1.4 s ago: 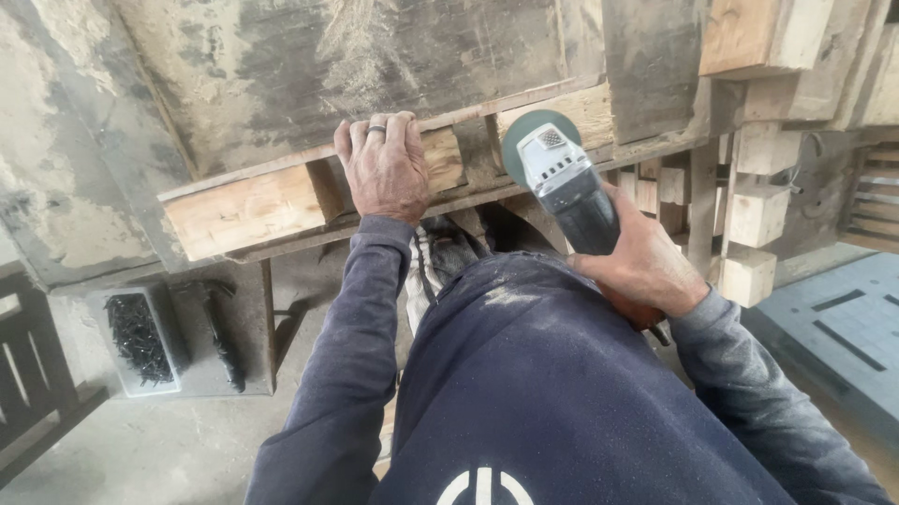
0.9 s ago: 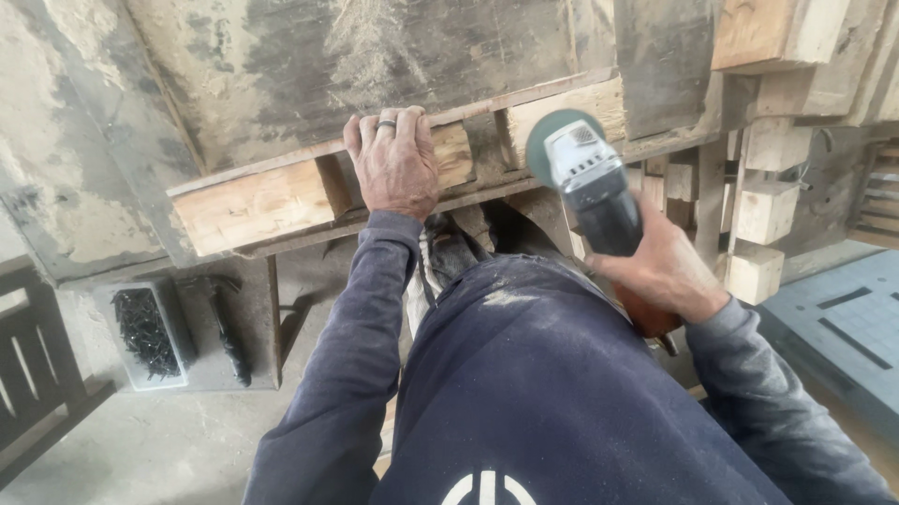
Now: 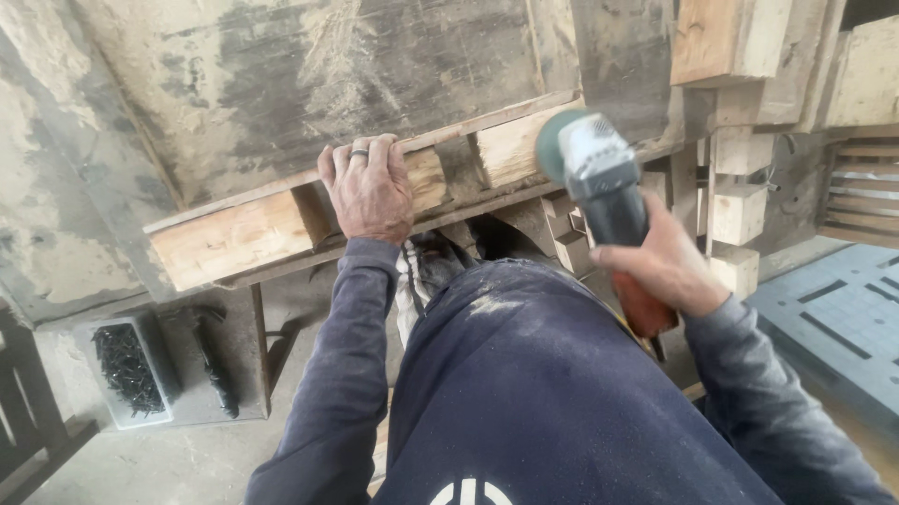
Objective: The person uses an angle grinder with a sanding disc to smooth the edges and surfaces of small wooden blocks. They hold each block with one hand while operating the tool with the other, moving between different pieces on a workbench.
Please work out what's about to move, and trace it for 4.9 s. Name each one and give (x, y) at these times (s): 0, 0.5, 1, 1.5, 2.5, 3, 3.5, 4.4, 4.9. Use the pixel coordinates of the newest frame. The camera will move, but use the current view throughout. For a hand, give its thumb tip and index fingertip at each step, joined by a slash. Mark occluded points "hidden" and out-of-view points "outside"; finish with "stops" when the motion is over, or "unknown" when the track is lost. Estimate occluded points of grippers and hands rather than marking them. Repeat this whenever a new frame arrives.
angle grinder with green sanding disc: (612, 213) (635, 213) (636, 183) (611, 230) (588, 216) (593, 250) (584, 250) (677, 226) (659, 212)
left hand: (395, 144)/(391, 140) (399, 145)/(394, 141) (402, 146)/(397, 142) (403, 147)/(397, 146) (409, 149)/(404, 144) (415, 152)/(408, 143) (424, 150)/(417, 143) (429, 147)/(420, 141) (429, 144)/(422, 137)
right hand: (596, 258)/(627, 194) (615, 250)/(640, 189) (628, 241)/(646, 183) (609, 279)/(623, 207) (577, 272)/(597, 213) (583, 300)/(601, 240) (572, 304)/(599, 234) (653, 272)/(697, 206) (640, 259)/(677, 193)

